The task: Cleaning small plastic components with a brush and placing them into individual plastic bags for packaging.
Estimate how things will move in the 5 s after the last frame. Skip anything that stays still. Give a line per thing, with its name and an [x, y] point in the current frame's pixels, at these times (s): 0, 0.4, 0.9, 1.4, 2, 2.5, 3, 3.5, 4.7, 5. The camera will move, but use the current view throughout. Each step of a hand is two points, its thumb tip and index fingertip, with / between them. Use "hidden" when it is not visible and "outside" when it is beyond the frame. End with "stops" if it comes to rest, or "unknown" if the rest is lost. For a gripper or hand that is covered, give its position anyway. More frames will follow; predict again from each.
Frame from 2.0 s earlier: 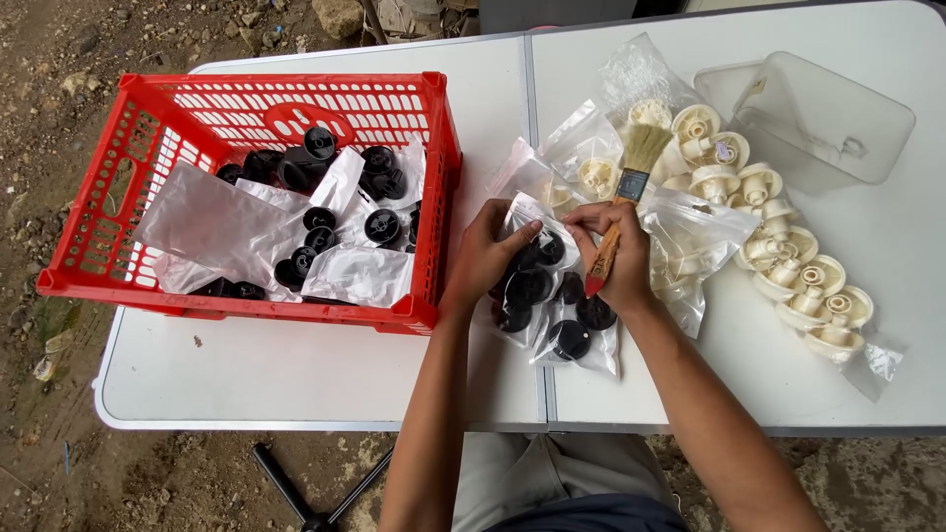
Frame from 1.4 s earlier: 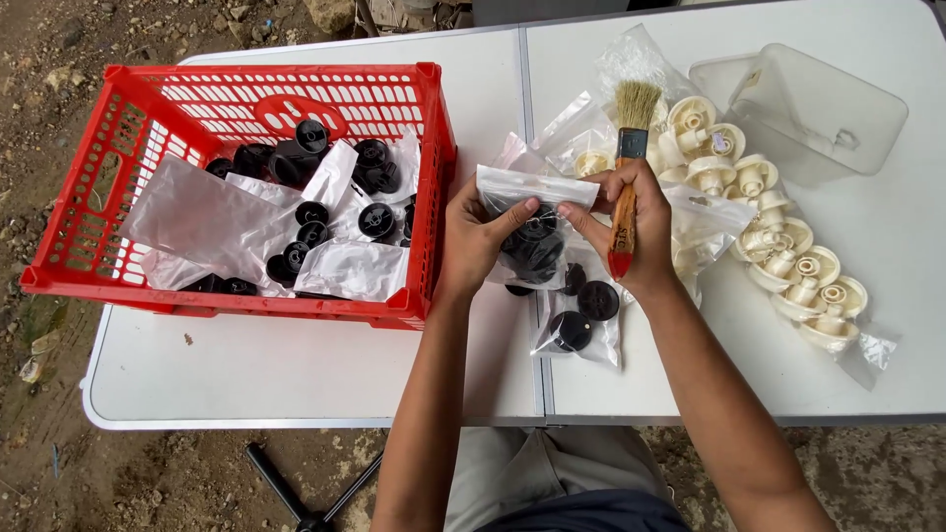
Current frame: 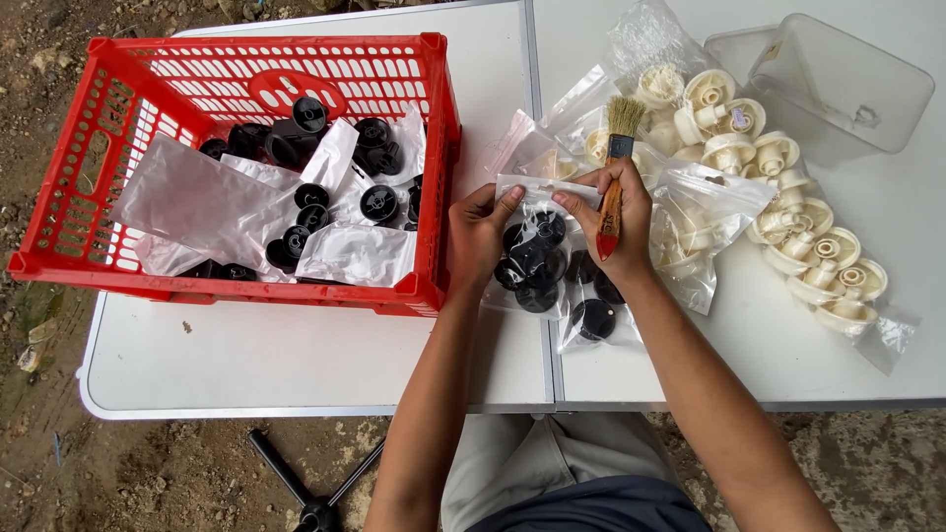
wooden paintbrush with red tip: [616, 174] [615, 176] [605, 181] [663, 155] [817, 77] [572, 202] [582, 205] [557, 219] stops
white-topped zip bag full of black knobs: [532, 248] [534, 248] [536, 254] [567, 220] [679, 175] [669, 178] stops
round black plastic knob: [523, 262] [523, 262] [523, 262] [523, 262] [527, 251] [488, 232] [503, 220] [483, 242] [489, 241] [493, 244]
small empty clear zip bag: [333, 154] [333, 154] [333, 154] [333, 154] [333, 154] [333, 154] [333, 154] hidden [295, 177] [308, 179]
left hand: [526, 186]/[529, 191] [519, 187]/[522, 191] [542, 199]/[536, 194] [478, 180]/[522, 173] [562, 260]/[535, 215] [503, 197]/[500, 185] [505, 248]/[511, 232] [411, 195]/[393, 112] [395, 247]/[370, 210] [391, 245]/[384, 225]
right hand: [556, 188]/[601, 193] [553, 195]/[597, 194] [545, 198]/[587, 201] [607, 152]/[650, 160] [730, 92]/[782, 83] [510, 250]/[551, 227] [530, 224]/[562, 225] [515, 244]/[540, 242] stops

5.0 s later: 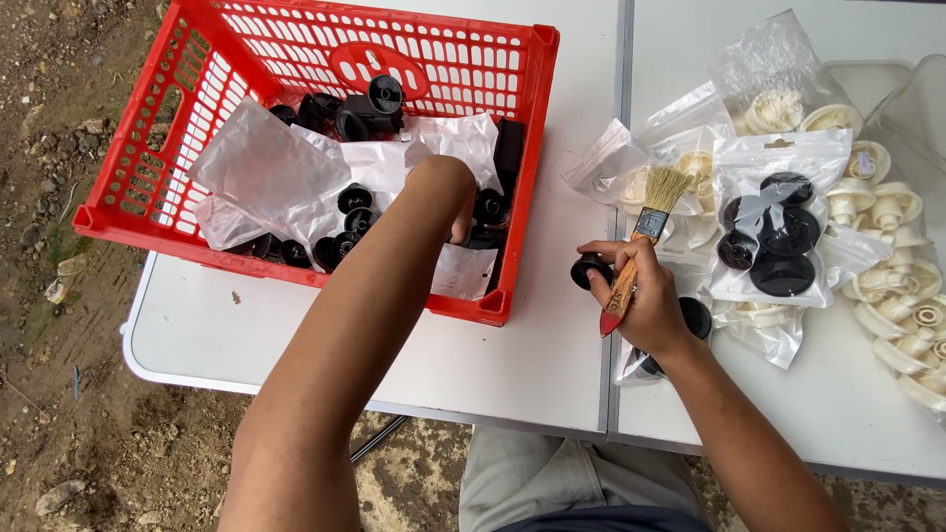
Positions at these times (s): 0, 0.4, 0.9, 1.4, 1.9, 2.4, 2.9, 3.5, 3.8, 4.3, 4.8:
wooden paintbrush with red tip: [640, 248] [640, 246] [638, 248] [637, 248] [681, 231] [684, 226] [655, 227] [651, 230] [652, 229] [655, 228] [719, 253]
round black plastic knob: [591, 272] [592, 270] [593, 272] [593, 270] [617, 251] [634, 243] [604, 248] [599, 249] [598, 248] [594, 248] [601, 256]
round black plastic knob: hidden hidden hidden hidden [526, 53] [528, 262] [531, 254] stops
round black plastic knob: hidden [427, 202] [446, 211] [432, 205] [557, 122] [579, 244] [585, 276] [592, 317] stops
empty clear plastic bag: [461, 145] [461, 145] [461, 145] [461, 145] [461, 145] [461, 145] [461, 145] [461, 145] [467, 144] [419, 60] [638, 155]
small empty clear zip bag: [380, 164] [368, 147] [395, 127] [389, 119] [437, 77] stops
left hand: [452, 243]/[444, 219] [440, 216]/[435, 190] [452, 215]/[453, 186] [440, 205]/[442, 184] [573, 137]/[581, 97] [576, 279]/[584, 260] [590, 314]/[590, 293] [480, 203]/[508, 101] [479, 145]/[483, 104] [363, 7]/[348, 36] [535, 165]/[535, 154]
right hand: [594, 268]/[621, 272] [594, 265]/[620, 269] [593, 266]/[619, 270] [594, 266]/[617, 266] [610, 247]/[648, 241] [624, 244]/[658, 237] [605, 256]/[627, 246] [598, 259]/[626, 248] [592, 257]/[628, 247] [594, 251]/[628, 245] [680, 272]/[689, 221]

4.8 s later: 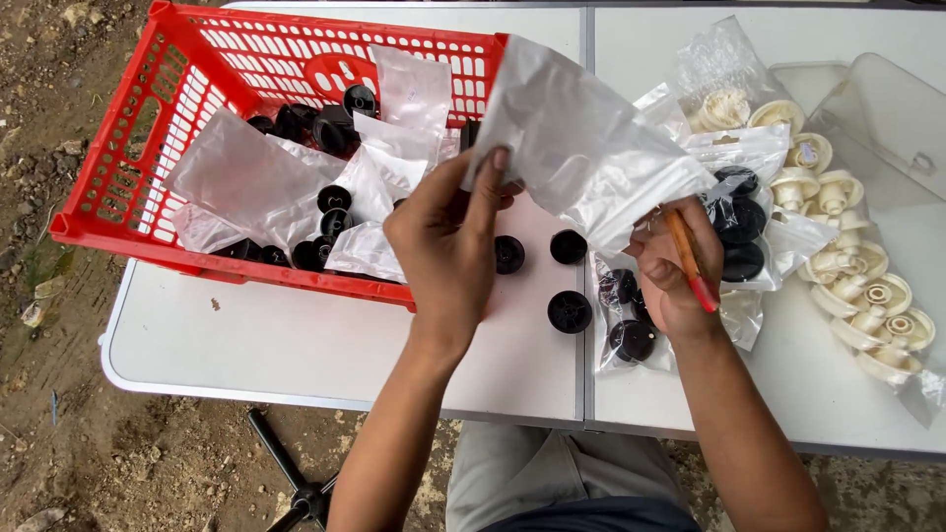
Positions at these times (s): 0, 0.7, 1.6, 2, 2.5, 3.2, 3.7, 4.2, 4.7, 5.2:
wooden paintbrush with red tip: [681, 244] [685, 220] [674, 221] [674, 222] [688, 222] [662, 233] [646, 249] [683, 225] [700, 220] [666, 223]
empty clear plastic bag: [584, 145] [598, 217] [619, 238] [628, 228] [588, 208] [591, 190] [583, 206] [599, 203] [631, 241] [622, 257]
left hand: [499, 162]/[500, 153] [548, 218]/[524, 161] [632, 215]/[625, 205] [621, 209]/[616, 195] [642, 216]/[628, 215] [608, 226]/[613, 223] [616, 240]/[617, 242] [641, 260]/[643, 241] [632, 277]/[633, 191] [650, 303]/[636, 213]
right hand: [646, 262]/[653, 216] [644, 217]/[653, 214] [640, 229]/[645, 237] [636, 229]/[634, 234] [633, 217]/[638, 223] [626, 243]/[623, 238] [614, 258]/[621, 266] [637, 229]/[641, 229] [646, 223]/[661, 222] [632, 277]/[655, 238]

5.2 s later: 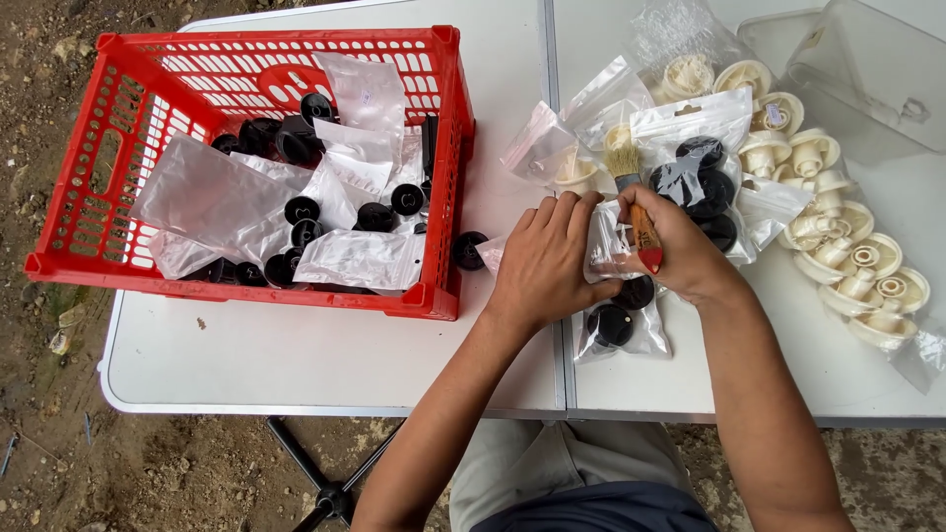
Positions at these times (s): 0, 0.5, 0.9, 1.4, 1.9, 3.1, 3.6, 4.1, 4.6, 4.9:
wooden paintbrush with red tip: [634, 204] [673, 183] [578, 215] [644, 191] [651, 186] [610, 223] [612, 241] [602, 242] [614, 256] [619, 254]
round black plastic knob: hidden hidden [549, 229] [574, 192] [573, 198] [521, 182] [533, 185] [542, 197] stops
empty clear plastic bag: [588, 244] [526, 187] [515, 222] [541, 253] stops
left hand: [622, 288]/[596, 198] [573, 196]/[486, 139] [549, 202]/[458, 154] [593, 211]/[567, 164] [579, 200]/[578, 193] [530, 201]/[515, 147] [534, 208]/[533, 152] [543, 211]/[550, 167] [535, 223]/[551, 169] [537, 220]/[548, 169]
right hand: [604, 262]/[624, 220] [610, 207]/[646, 195] [551, 249]/[568, 237] [595, 200]/[622, 221] [589, 198]/[616, 198] [591, 216]/[595, 190] [599, 226]/[589, 213] [594, 232]/[580, 217] [607, 233]/[582, 235] [610, 228]/[585, 234]

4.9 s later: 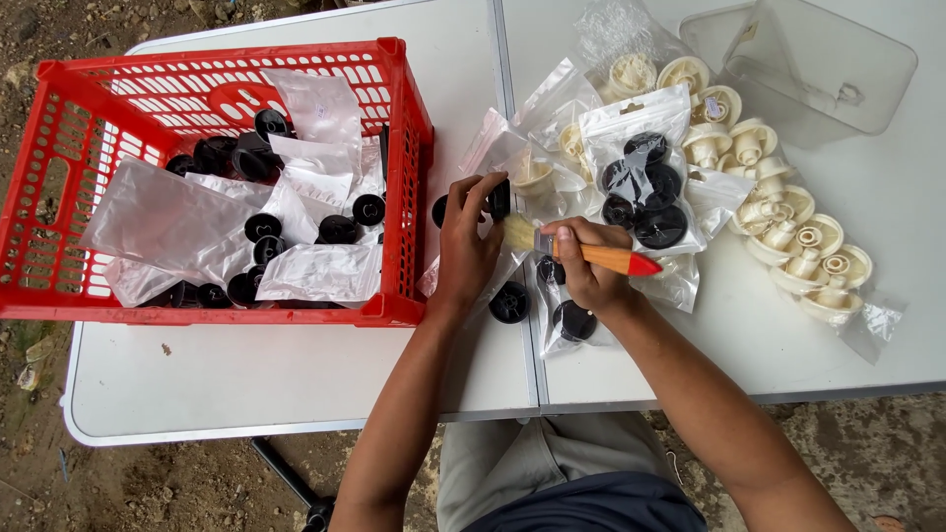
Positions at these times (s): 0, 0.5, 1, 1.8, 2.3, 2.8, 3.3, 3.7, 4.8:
wooden paintbrush with red tip: [576, 250] [588, 249] [566, 233] [553, 239] [568, 228] [570, 235] [585, 219] [576, 232] [581, 224]
left hand: [497, 222]/[502, 171] [499, 222]/[502, 174] [504, 230]/[495, 176] [519, 218]/[499, 175] [497, 210]/[486, 168] [495, 215]/[498, 181] [488, 197]/[495, 178] [491, 200]/[492, 179] [501, 201]/[502, 178]
right hand: [565, 225]/[543, 232] [584, 225]/[559, 223] [556, 222]/[539, 208] [535, 227]/[525, 220] [561, 207]/[545, 205] [559, 214]/[540, 212] [575, 198]/[557, 198] [559, 206]/[544, 210] [565, 198]/[554, 203]

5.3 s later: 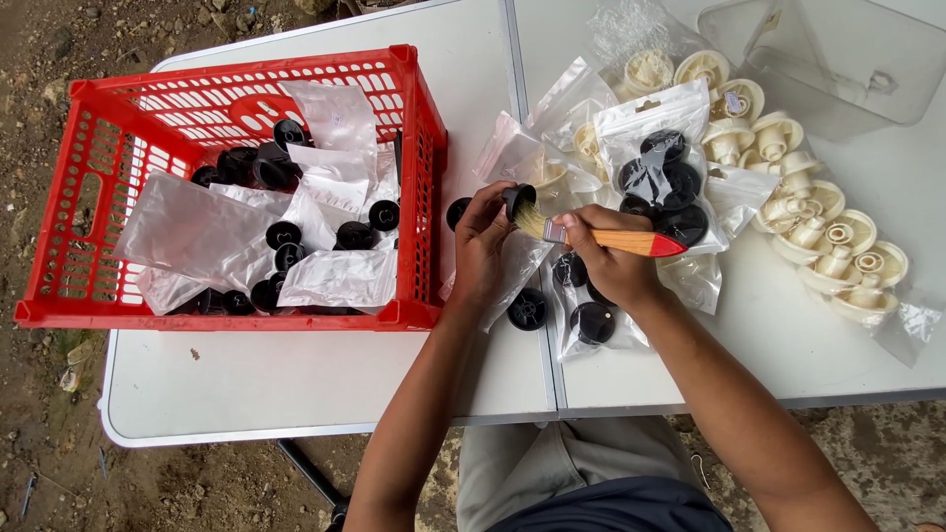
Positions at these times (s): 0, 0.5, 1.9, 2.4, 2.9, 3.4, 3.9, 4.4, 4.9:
wooden paintbrush with red tip: [596, 236] [607, 228] [580, 242] [576, 241] [555, 220] [554, 231] [544, 244] stops
round black plastic knob: [520, 202] [520, 205] [501, 187] [499, 184] [479, 192] [513, 207] [524, 212] [558, 192] [569, 197]
empty clear plastic bag: [511, 263] [511, 263] [511, 263] [511, 263] [511, 263] [511, 263] [511, 263] [487, 269] [475, 270]
left hand: [509, 202]/[512, 182] [509, 205]/[513, 184] [495, 200]/[493, 189] [492, 196]/[481, 180] [492, 198]/[471, 197] [529, 222]/[507, 206] [541, 226]/[529, 209] [551, 249]/[511, 199] [537, 266]/[527, 200]
right hand: [567, 216]/[556, 226] [577, 210]/[560, 214] [562, 227]/[548, 223] [557, 223]/[542, 225] [564, 227]/[541, 203] [601, 249]/[541, 232] [533, 237]/[543, 190] [545, 211]/[569, 170] [565, 204]/[563, 175]

